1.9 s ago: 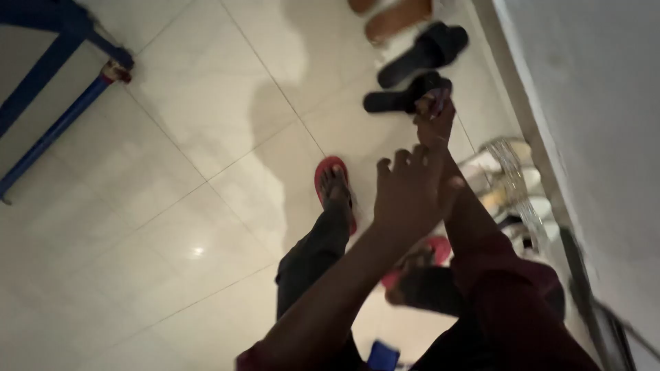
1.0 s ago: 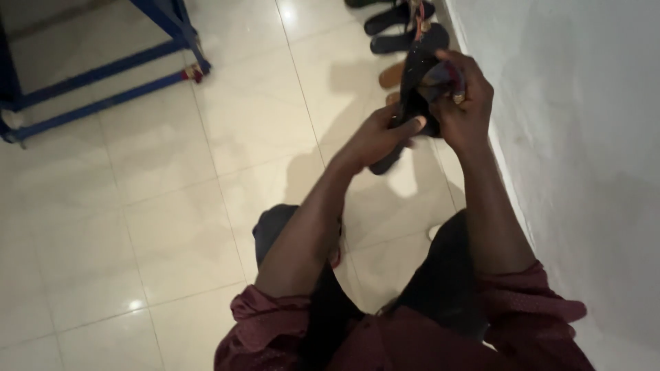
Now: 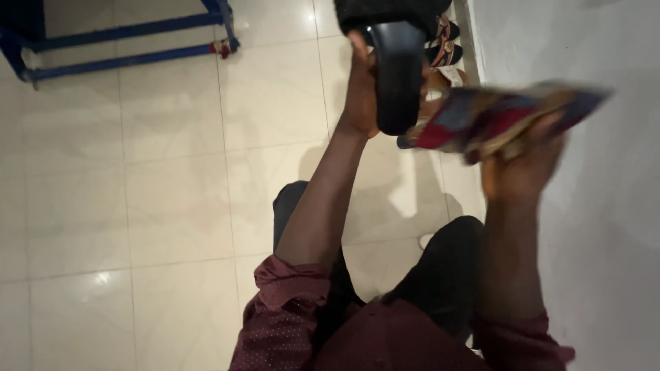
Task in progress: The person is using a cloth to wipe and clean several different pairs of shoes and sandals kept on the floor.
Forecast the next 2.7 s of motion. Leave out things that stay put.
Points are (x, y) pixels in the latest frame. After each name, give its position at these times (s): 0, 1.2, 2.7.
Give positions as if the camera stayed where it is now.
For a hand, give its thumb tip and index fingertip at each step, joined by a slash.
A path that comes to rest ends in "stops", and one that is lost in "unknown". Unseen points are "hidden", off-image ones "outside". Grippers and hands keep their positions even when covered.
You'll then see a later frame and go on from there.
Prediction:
black slide sandal: (394, 46) (379, 56) (230, 50)
patterned cloth: (500, 118) (435, 77) (253, 71)
left hand: (348, 41)/(419, 56) (427, 79)/(413, 62) (214, 64)/(270, 51)
right hand: (557, 122)/(538, 97) (415, 97)/(428, 72) (267, 100)/(253, 57)

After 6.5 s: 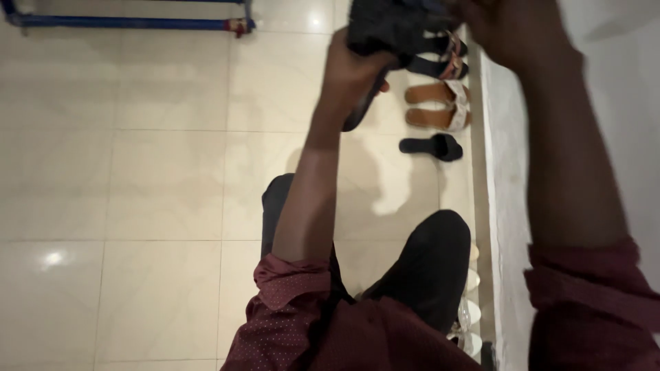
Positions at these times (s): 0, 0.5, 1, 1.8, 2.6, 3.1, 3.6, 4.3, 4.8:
black slide sandal: (379, 49) (400, 52) (399, 43) (370, 49) (370, 64) (359, 26) (358, 25) hidden hidden
patterned cloth: hidden hidden hidden (373, 142) (410, 141) (445, 91) (399, 123) (403, 146) (430, 159)
left hand: (394, 52)/(395, 46) (410, 57)/(410, 49) (400, 46)/(404, 45) (358, 22)/(371, 37) (342, 18)/(361, 34) (353, 7)/(365, 12) (347, 10)/(357, 7) unknown

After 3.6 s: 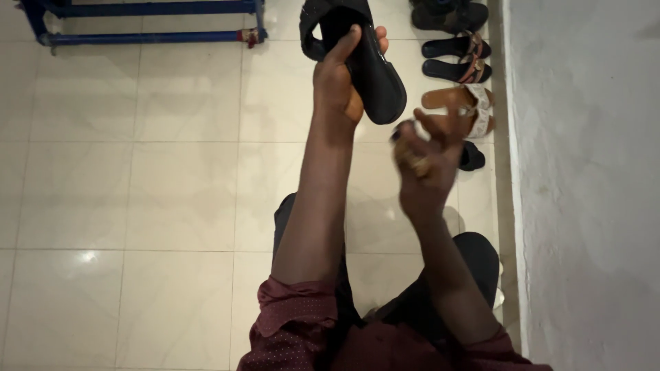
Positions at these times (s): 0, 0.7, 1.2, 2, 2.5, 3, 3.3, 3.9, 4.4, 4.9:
black slide sandal: (363, 52) hidden hidden (501, 222) (520, 225) (483, 215) stops
black slide sandal: (466, 156) (466, 156) (466, 156) (466, 156) (466, 156) (466, 156) (450, 156) (505, 150) (474, 143) (454, 169)
patterned cloth: (410, 153) (417, 170) (449, 178) (514, 186) (531, 187) (564, 214) (566, 210) (488, 163) (541, 178) (509, 161)
right hand: (390, 145)/(396, 122) (406, 168)/(409, 151) (455, 166)/(444, 170) (512, 178)/(525, 175) (546, 177)/(536, 174) (595, 222)/(578, 213) (605, 217)/(592, 207) (490, 173)/(503, 163) (563, 188)/(527, 173) (518, 161)/(503, 150)

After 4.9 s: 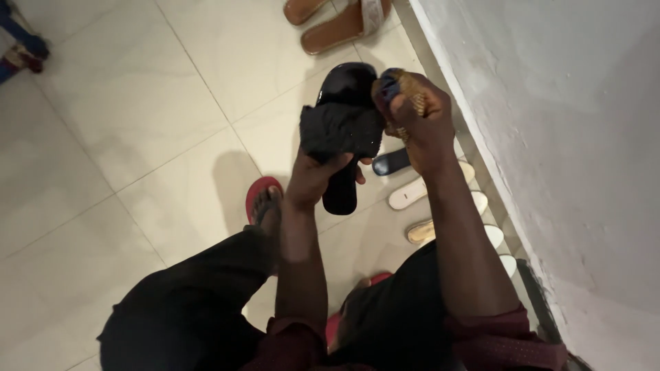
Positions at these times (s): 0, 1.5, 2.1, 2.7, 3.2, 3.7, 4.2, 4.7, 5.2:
black slide sandal: (342, 136) (350, 187) (335, 138) (310, 136) (360, 134) (299, 103) (388, 99) (389, 100) (403, 116)
patterned cloth: (397, 98) (325, 113) (442, 83) (312, 133) (353, 117) (362, 150) (432, 104) (425, 97) (489, 122)
left hand: (350, 154)/(354, 129) (370, 154)/(369, 132) (319, 143)/(340, 148) (277, 136)/(319, 123) (332, 142)/(369, 131) (272, 112)/(312, 108) (383, 122)/(377, 95) (370, 130)/(376, 112) (378, 145)/(390, 120)
right hand: (402, 100)/(387, 79) (344, 130)/(336, 99) (476, 84)/(444, 69) (329, 141)/(321, 119) (358, 124)/(350, 108) (353, 152)/(361, 152) (435, 106)/(438, 88) (427, 108)/(436, 91) (516, 100)/(524, 100)

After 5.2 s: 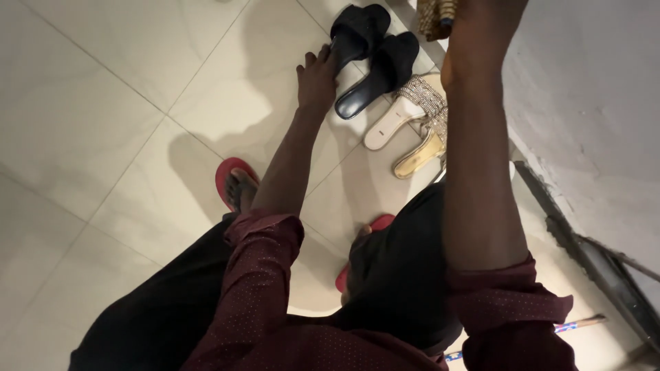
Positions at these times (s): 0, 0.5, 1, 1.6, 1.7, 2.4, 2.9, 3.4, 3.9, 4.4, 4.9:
black slide sandal: (351, 39) (346, 36) (224, 44) stops
patterned cloth: (436, 19) outside (275, 1) outside outside outside outside hidden hidden hidden hidden
left hand: (332, 85)/(335, 50) (340, 74)/(331, 40) (251, 70)/(207, 42) (246, 67)/(179, 34) (246, 68)/(182, 40) outside outside unknown
right hand: outside outside (281, 10)/outside outside outside outside unknown

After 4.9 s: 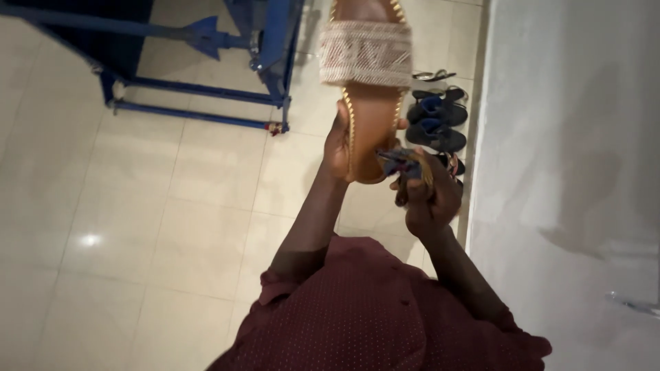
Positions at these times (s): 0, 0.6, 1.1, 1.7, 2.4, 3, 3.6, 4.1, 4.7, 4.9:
brown sandal with white strap: (368, 91) (321, 131) (329, 156) (352, 164) (342, 168) (379, 180) (358, 159) (361, 188) (375, 192) (383, 216)
patterned cloth: (406, 170) (316, 164) (348, 158) (367, 163) (381, 156) (403, 164) (383, 160) (365, 179) (366, 227) (387, 223)
left hand: (336, 105)/(388, 98) (316, 137)/(323, 124) (327, 147)/(338, 145) (350, 153)/(362, 154) (350, 158)/(360, 160) (378, 171)/(391, 180) (351, 142)/(378, 159) (349, 183)/(374, 183) (360, 197)/(384, 202) (369, 224)/(387, 222)
right hand: (411, 179)/(415, 150) (319, 171)/(316, 155) (351, 159)/(350, 149) (372, 167)/(376, 156) (377, 157)/(381, 146) (398, 171)/(407, 159) (381, 170)/(387, 152) (371, 197)/(369, 179) (368, 242)/(372, 222) (387, 238)/(390, 220)

